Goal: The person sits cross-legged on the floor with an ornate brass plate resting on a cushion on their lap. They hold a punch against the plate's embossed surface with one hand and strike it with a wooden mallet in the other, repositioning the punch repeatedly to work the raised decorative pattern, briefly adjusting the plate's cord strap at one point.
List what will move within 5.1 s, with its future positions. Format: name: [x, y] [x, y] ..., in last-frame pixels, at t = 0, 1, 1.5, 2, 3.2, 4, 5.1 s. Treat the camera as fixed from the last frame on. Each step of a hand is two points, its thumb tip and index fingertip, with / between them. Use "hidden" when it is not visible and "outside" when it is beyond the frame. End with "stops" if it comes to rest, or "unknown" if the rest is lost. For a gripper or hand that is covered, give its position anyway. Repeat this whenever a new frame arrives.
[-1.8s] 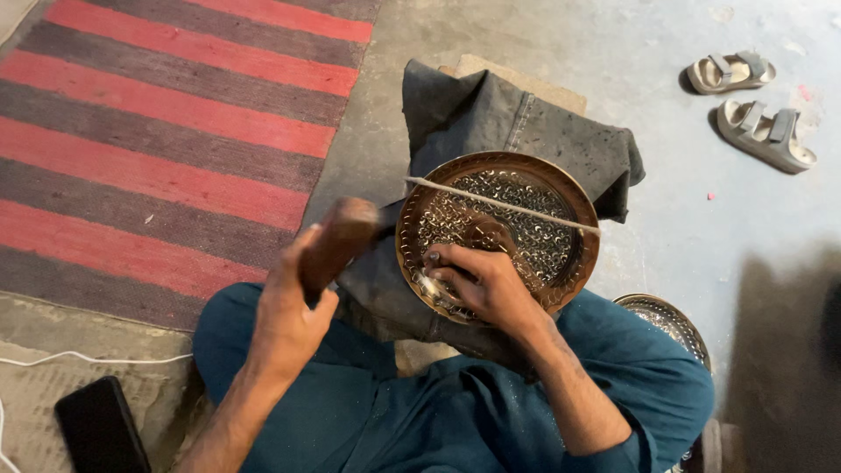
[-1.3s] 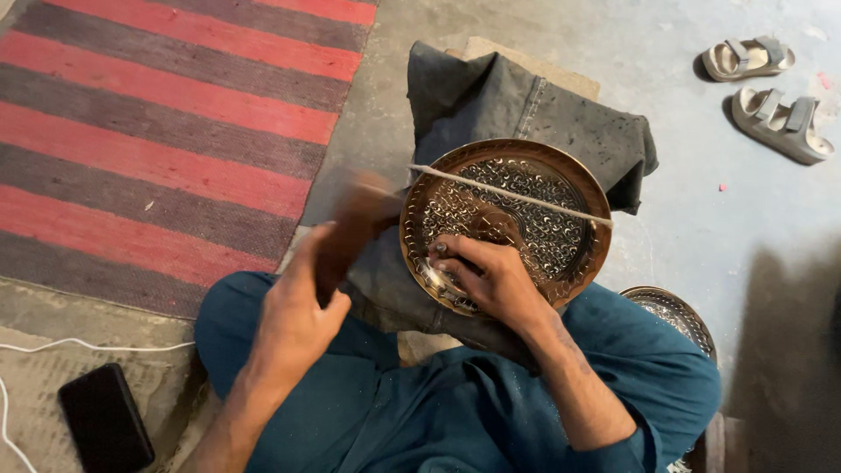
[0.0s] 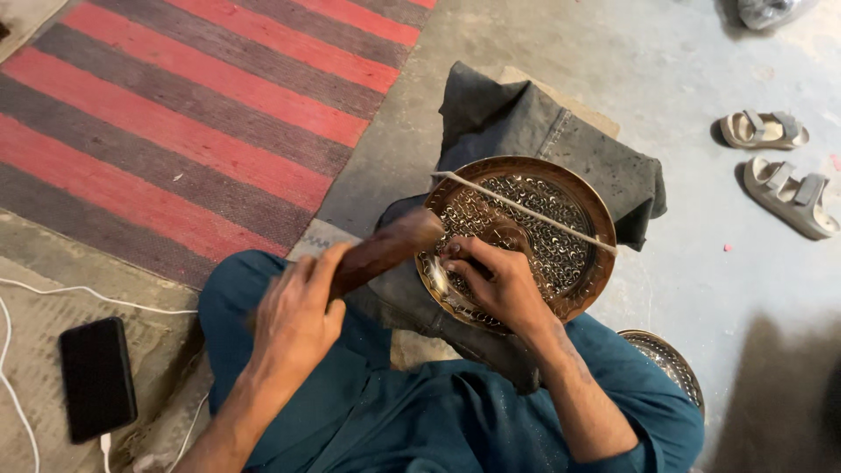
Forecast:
wooden mallet: [355, 267] [351, 261] [356, 249] [356, 255] [357, 297] [367, 262] [361, 269]
left hand: [339, 299]/[339, 241] [338, 274]/[357, 222] [348, 277]/[352, 218] [348, 272]/[347, 216] [359, 345]/[343, 285] [359, 295]/[353, 231] [360, 289]/[353, 227]

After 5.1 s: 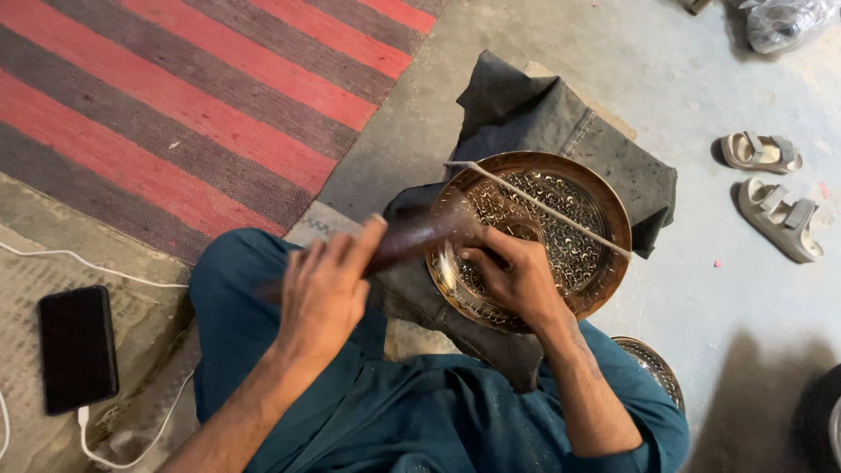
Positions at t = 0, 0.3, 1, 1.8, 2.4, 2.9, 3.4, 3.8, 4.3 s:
wooden mallet: [371, 252] [362, 246] [366, 241] [342, 287] [304, 361] [343, 398] [327, 387] [314, 378] [351, 293]
small metal punch with red band: [469, 240] [463, 239] [463, 239] [496, 239] [647, 363] [594, 360] [538, 356] [485, 279] [475, 268]
left hand: [365, 273]/[368, 208] [352, 268]/[365, 209] [356, 265]/[363, 209] [349, 336]/[335, 286] [295, 403]/[288, 337] [334, 411]/[332, 358] unknown
right hand: [465, 254]/[463, 235] [466, 252]/[462, 232] [468, 254]/[461, 228] [493, 252]/[493, 234] [648, 346]/[645, 343] [530, 382]/[531, 376] [546, 355]/[548, 339] [479, 298]/[484, 278] [468, 285]/[477, 262]

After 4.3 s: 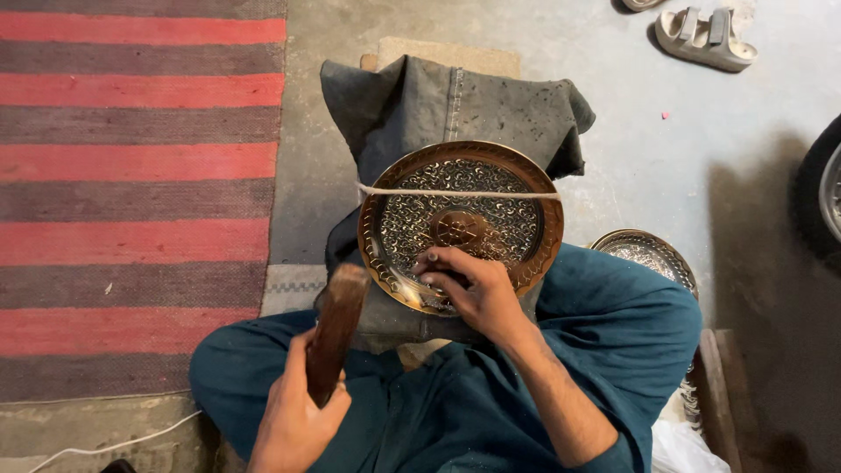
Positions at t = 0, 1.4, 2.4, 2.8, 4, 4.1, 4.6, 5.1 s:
wooden mallet: [332, 339] [331, 294] [319, 297] [327, 295] [327, 297] [311, 286] [317, 287] [292, 285]
left hand: [342, 385]/[321, 330] [326, 322]/[330, 251] [316, 320]/[319, 249] [313, 324]/[320, 254] [323, 318]/[312, 258] [325, 319]/[311, 259] [323, 319]/[316, 261] [328, 323]/[304, 277]

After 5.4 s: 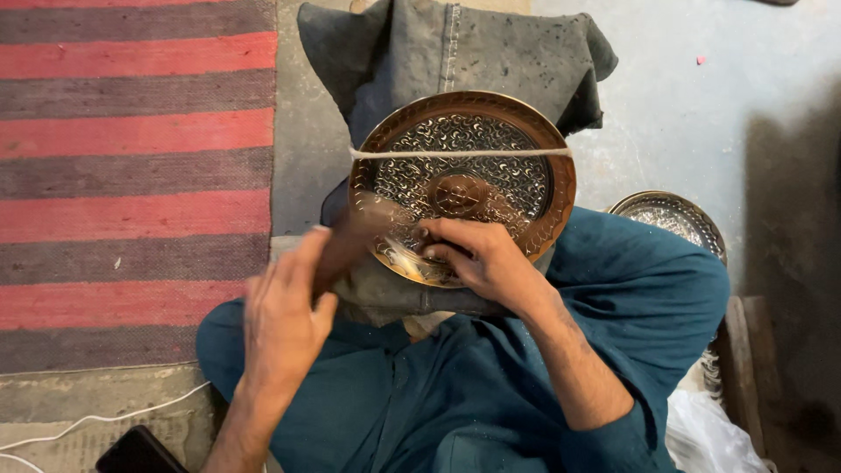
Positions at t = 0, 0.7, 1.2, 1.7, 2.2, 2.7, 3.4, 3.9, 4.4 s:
wooden mallet: [331, 260] [313, 260] [316, 248] [320, 249] [303, 261] [321, 312] [335, 288] [309, 279] [333, 282]
small metal punch with red band: [423, 236] [424, 227] [424, 234] [421, 236] [440, 228] [423, 235] stops
left hand: [323, 292]/[313, 227] [326, 302]/[301, 243] [329, 291]/[298, 224] [317, 285]/[305, 218] [299, 307]/[281, 252] [352, 348]/[327, 324] [345, 329]/[313, 270] [339, 315]/[289, 265] [336, 315]/[301, 257]
right hand: [431, 253]/[418, 226] [428, 246]/[419, 221] [425, 252]/[419, 229] [425, 251]/[418, 224] [444, 239]/[439, 217] [434, 253]/[420, 228] [427, 251]/[414, 227] stops

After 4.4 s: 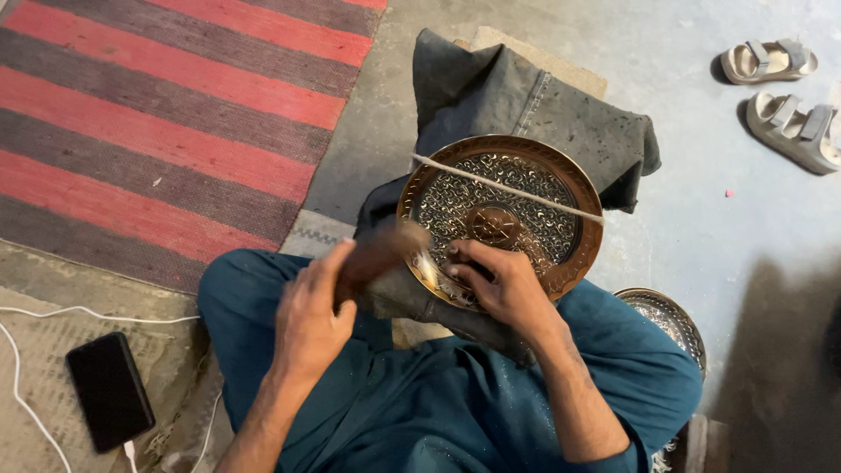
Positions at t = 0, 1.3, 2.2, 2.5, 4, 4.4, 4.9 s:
left hand: [350, 300]/[343, 238] [351, 296]/[358, 236] [353, 293]/[359, 234] [354, 289]/[352, 232] [352, 294]/[349, 235] [360, 293]/[360, 233] [350, 285]/[357, 227]

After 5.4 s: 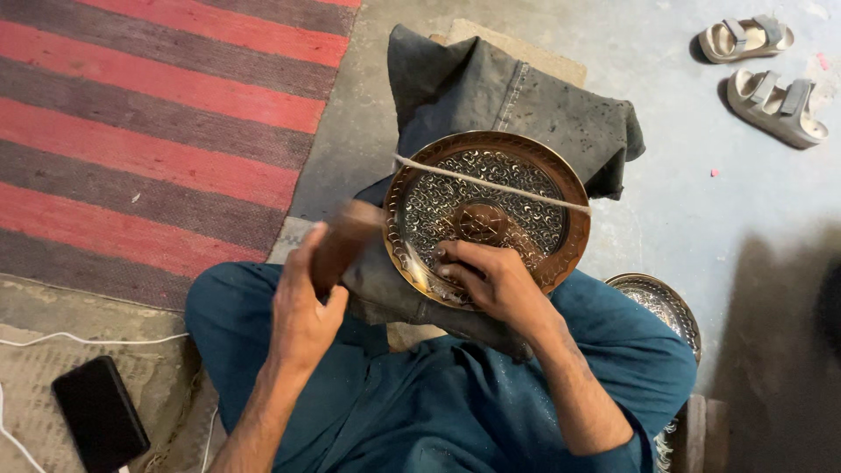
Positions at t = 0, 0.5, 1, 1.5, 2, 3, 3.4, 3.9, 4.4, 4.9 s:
wooden mallet: [334, 258] [317, 351] [388, 368] [388, 368] [388, 368] [388, 368] [388, 368] [393, 375] [282, 365] [333, 268]
small metal punch with red band: [442, 255] [555, 240] [598, 247] hidden hidden hidden [575, 348] [461, 266] [435, 249] [433, 247]
white cord strap: [491, 185] [491, 185] [491, 185] [494, 182] [503, 179] [500, 208] [493, 201] stops
left hand: [341, 287]/[334, 229] [309, 396]/[291, 343] [340, 352]/[338, 331] [383, 230]/[378, 217] [413, 179]/[411, 161] [399, 160]/[407, 168] [338, 334]/[338, 321] [372, 419]/[376, 368] [308, 390]/[282, 349] [330, 320]/[319, 254]
right hand: [445, 272]/[440, 249] [562, 244]/[563, 232] [608, 217]/[595, 206] [593, 194]/[577, 197] [600, 217]/[583, 216] [611, 247]/[602, 253] [594, 336]/[592, 311] [459, 276]/[458, 257] [432, 262]/[432, 239] [431, 259]/[429, 241]

